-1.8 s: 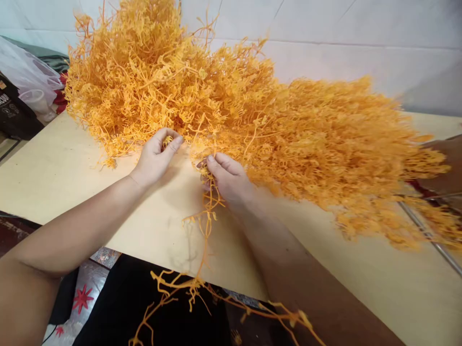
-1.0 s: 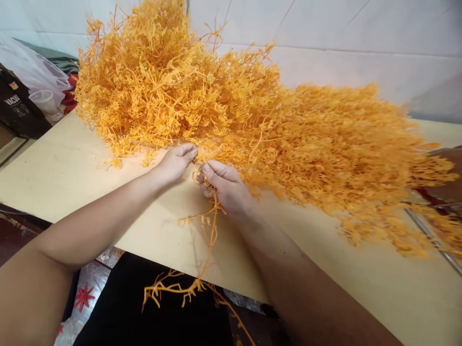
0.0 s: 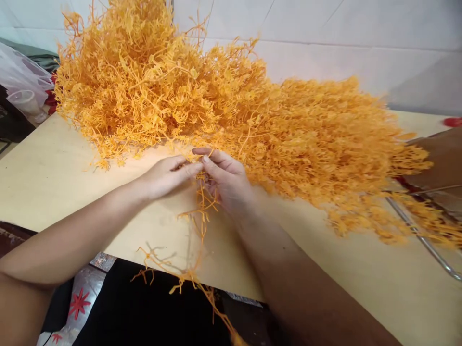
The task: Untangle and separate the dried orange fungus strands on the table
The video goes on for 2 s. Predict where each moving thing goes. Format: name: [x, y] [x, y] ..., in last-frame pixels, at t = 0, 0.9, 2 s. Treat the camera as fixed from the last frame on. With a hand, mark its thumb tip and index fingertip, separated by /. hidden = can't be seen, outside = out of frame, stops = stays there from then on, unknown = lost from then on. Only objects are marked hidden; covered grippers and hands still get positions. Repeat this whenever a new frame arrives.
small handful of orange tufts: [159, 156] [166, 177] hidden
left hand: [197, 167]/[188, 176] [197, 155]/[177, 169] [313, 144]/[303, 158]

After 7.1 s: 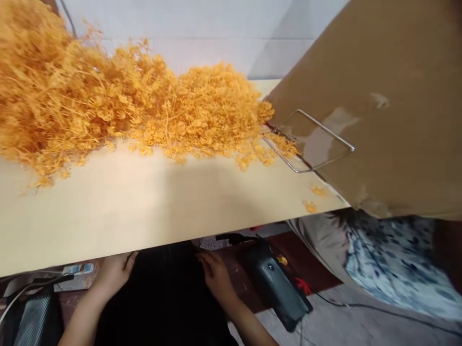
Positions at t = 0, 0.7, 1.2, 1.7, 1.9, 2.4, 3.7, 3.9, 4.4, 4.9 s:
branching orange strand with tufts: hidden hidden [159, 102] [160, 12] outside [136, 154] [142, 156] [143, 156] [146, 163] [155, 161]
left hand: [136, 255]/[140, 253] [208, 204]/[212, 206] [205, 207]/[211, 209] [154, 152]/[165, 136] [136, 139]/[112, 109] [131, 130]/[134, 147] [144, 144]/[145, 140] [146, 146]/[147, 141] [141, 144]/[142, 140] [152, 145]/[154, 141]
right hand: [201, 260]/[193, 258] [194, 111]/[189, 114] [150, 92]/[160, 94] outside outside [134, 169]/[127, 154] [137, 177]/[142, 172] [142, 174]/[148, 178] [156, 202]/[167, 209] [165, 177]/[168, 182]

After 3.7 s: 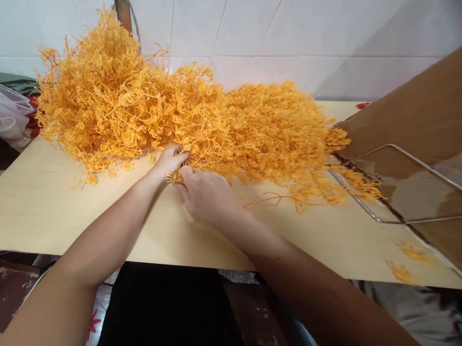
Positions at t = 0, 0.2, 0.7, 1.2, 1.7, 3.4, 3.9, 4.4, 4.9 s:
branching orange strand with tufts: [186, 165] [188, 166] [193, 174] [202, 174] [193, 170] [191, 166] [187, 177] stops
left hand: [189, 154]/[191, 150] [191, 156]/[193, 151] [186, 152]/[188, 149] [202, 157]/[201, 152] [203, 163]/[201, 151] unknown
right hand: [180, 186]/[184, 181] [185, 184]/[189, 188] [203, 218]/[216, 229] [213, 193]/[216, 199] [195, 191]/[204, 198] [185, 176]/[189, 165] [169, 218]/[162, 227] [262, 137]/[267, 136] [187, 196]/[192, 199]

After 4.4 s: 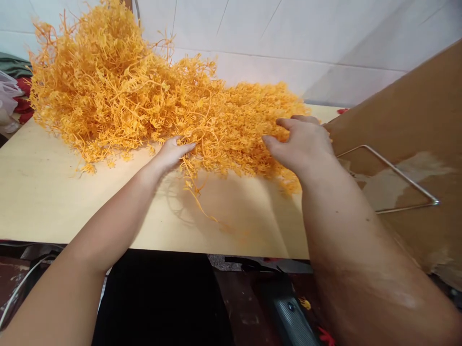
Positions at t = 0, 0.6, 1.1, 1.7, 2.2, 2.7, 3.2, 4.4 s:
branching orange strand with tufts: [191, 169] [188, 168] [189, 164] [190, 160] [200, 164] [198, 164] [198, 163] [202, 164]
left hand: [197, 146]/[195, 139] [194, 143]/[185, 136] unknown
right hand: [259, 131]/[263, 130] [187, 187]/[191, 190] [187, 246]/[196, 249] [194, 137]/[208, 128] [202, 138]/[208, 148] [187, 148]/[196, 148] [195, 142]/[196, 143] [196, 146]/[199, 145]

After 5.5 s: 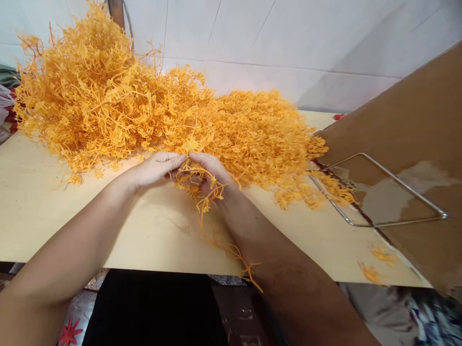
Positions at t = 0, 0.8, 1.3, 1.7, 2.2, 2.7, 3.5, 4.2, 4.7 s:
branching orange strand with tufts: [199, 183] [212, 181] [204, 189] [197, 185] [200, 188] [202, 196] [205, 196] [205, 195] [199, 195]
left hand: [193, 157]/[180, 174] [160, 138]/[169, 142] [192, 155]/[184, 153] [179, 154]/[177, 152] [177, 145]/[176, 150] [157, 151]/[159, 145] [177, 145]/[173, 153] [184, 177]/[179, 184] [188, 172]/[179, 176]
right hand: [185, 154]/[187, 163] [209, 150]/[213, 163] [196, 168]/[201, 175] [179, 156]/[179, 156] [180, 163]/[178, 164] [177, 183]/[178, 182] [176, 182]/[176, 178] [180, 162]/[181, 166] [173, 158]/[174, 165]

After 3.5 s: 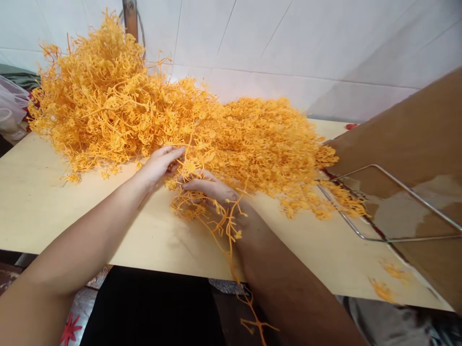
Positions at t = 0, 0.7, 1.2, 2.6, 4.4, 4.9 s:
branching orange strand with tufts: [209, 200] [209, 198] [203, 199] [205, 192] [203, 190] [198, 188]
left hand: [184, 149]/[180, 156] [189, 180]/[185, 186] [194, 175]/[185, 179] [168, 139]/[162, 141] [177, 137]/[171, 141] [183, 152]/[175, 145]
right hand: [181, 184]/[182, 180] [187, 165]/[187, 169] [179, 161]/[180, 167] [205, 149]/[201, 157] [196, 162]/[196, 165] [202, 161]/[188, 172]

